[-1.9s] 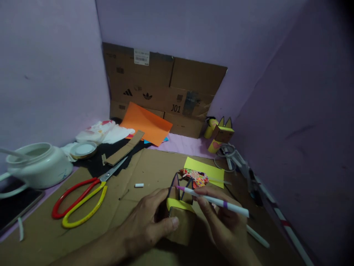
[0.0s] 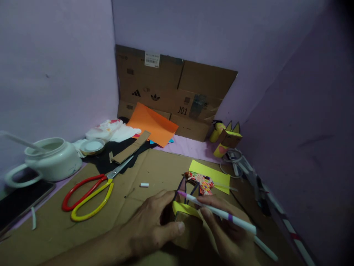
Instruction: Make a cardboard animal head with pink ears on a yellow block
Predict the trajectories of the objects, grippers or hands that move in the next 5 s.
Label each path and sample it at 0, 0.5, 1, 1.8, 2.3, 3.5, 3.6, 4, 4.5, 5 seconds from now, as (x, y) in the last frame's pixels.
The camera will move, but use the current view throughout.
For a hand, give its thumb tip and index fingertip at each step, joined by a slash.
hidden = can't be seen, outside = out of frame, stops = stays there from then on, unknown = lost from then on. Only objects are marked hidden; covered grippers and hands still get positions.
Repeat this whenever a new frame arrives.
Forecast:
white marker with pink tip: (217, 211) (215, 212) (218, 210) (222, 210) (222, 212) (224, 210) (223, 211) (222, 213) (221, 214) (218, 216)
left hand: (184, 228)/(187, 210) (184, 227)/(187, 212) (184, 226)/(189, 207) (188, 225)/(190, 199) (188, 225)/(190, 201) (189, 226)/(191, 202) (189, 227)/(191, 203) (188, 228)/(192, 202) (187, 228)/(190, 205) (187, 228)/(190, 205)
right hand: (202, 209)/(198, 204) (202, 209)/(199, 204) (204, 208)/(201, 203) (206, 208)/(201, 205) (208, 209)/(204, 207) (209, 208)/(206, 204) (210, 207)/(206, 205) (208, 209)/(203, 206) (206, 211)/(203, 207) (204, 213)/(200, 209)

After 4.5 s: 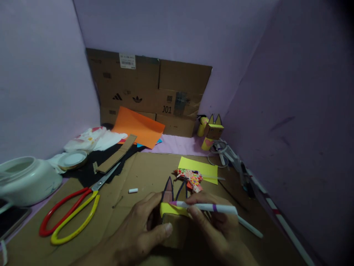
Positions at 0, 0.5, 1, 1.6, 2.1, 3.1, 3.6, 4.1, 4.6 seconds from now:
white marker with pink tip: (203, 207) (201, 210) (199, 209) (205, 206) (209, 206) (210, 210) (211, 212) (211, 212) (206, 213)
right hand: (191, 207)/(186, 204) (189, 209)/(184, 206) (188, 213)/(184, 206) (190, 204)/(186, 203) (196, 205)/(192, 201) (196, 207)/(191, 204) (198, 207)/(191, 206) (197, 211)/(191, 206) (192, 214)/(187, 206)

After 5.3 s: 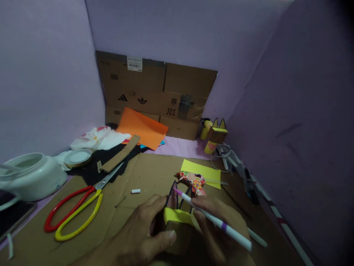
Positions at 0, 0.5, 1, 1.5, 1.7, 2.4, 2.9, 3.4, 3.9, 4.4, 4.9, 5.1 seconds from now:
white marker with pink tip: (212, 218) (212, 219) (213, 215) (214, 217) (213, 218) (210, 228) (213, 224) (212, 222) (213, 213) (207, 215) (210, 194) (205, 192)
left hand: (176, 235)/(178, 217) (177, 236)/(180, 213) (177, 236)/(177, 219) (178, 236)/(178, 217) (178, 236)/(177, 219) (175, 236)/(178, 216) (177, 236)/(179, 216) (176, 235)/(179, 215) (175, 229)/(180, 207) (174, 232)/(179, 213) (175, 232)/(181, 208) (175, 231)/(180, 210)
right hand: (198, 214)/(193, 206) (198, 217)/(194, 207) (199, 210)/(194, 203) (200, 212)/(194, 203) (199, 213)/(192, 207) (198, 220)/(186, 220) (199, 219)/(191, 213) (199, 218)/(192, 212) (199, 209)/(195, 204) (194, 212)/(189, 209) (203, 191)/(198, 195) (202, 187)/(202, 194)

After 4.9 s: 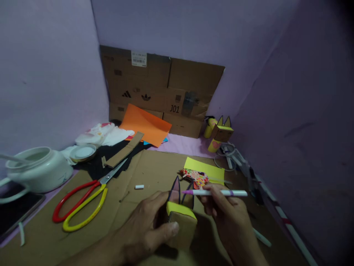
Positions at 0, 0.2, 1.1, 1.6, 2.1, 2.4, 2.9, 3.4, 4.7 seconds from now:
cardboard animal head with pointed ears: (181, 216) (181, 217) (180, 221) (179, 219) (179, 219) (180, 220) (180, 221) (171, 195) (174, 215)
white marker with pink tip: (215, 192) (210, 190) (207, 192) (208, 193) (209, 194) (209, 193) (212, 196) (220, 183) (214, 193)
left hand: (179, 228)/(184, 205) (179, 227)/(183, 206) (178, 231)/(183, 213) (177, 230)/(178, 215) (177, 230)/(178, 215) (178, 230)/(180, 214) (177, 229)/(179, 215) (170, 202)/(170, 186) (172, 215)/(178, 186)
right hand: (208, 188)/(202, 193) (207, 185)/(206, 191) (201, 192)/(202, 191) (203, 194)/(203, 193) (202, 194)/(203, 194) (201, 194)/(201, 192) (205, 193)/(206, 191) (217, 181)/(212, 177) (208, 189)/(203, 188)

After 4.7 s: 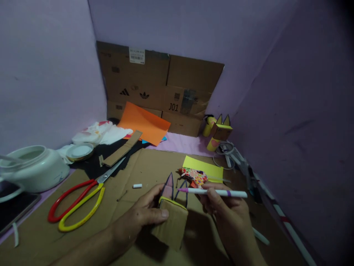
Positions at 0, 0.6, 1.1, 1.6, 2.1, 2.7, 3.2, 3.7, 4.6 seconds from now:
white marker with pink tip: (212, 192) (208, 197) (210, 196) (210, 197) (209, 199) (210, 200) (208, 199) (206, 201) (206, 207)
right hand: (207, 188)/(201, 187) (196, 195)/(195, 190) (199, 196)/(197, 189) (199, 197)/(197, 192) (199, 198)/(196, 194) (200, 199)/(197, 195) (199, 201)/(195, 197) (198, 202)/(194, 198) (198, 207)/(193, 204)

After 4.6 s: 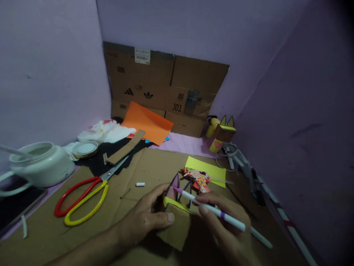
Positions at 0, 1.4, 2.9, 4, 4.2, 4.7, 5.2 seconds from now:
white marker with pink tip: (210, 208) (210, 211) (212, 210) stops

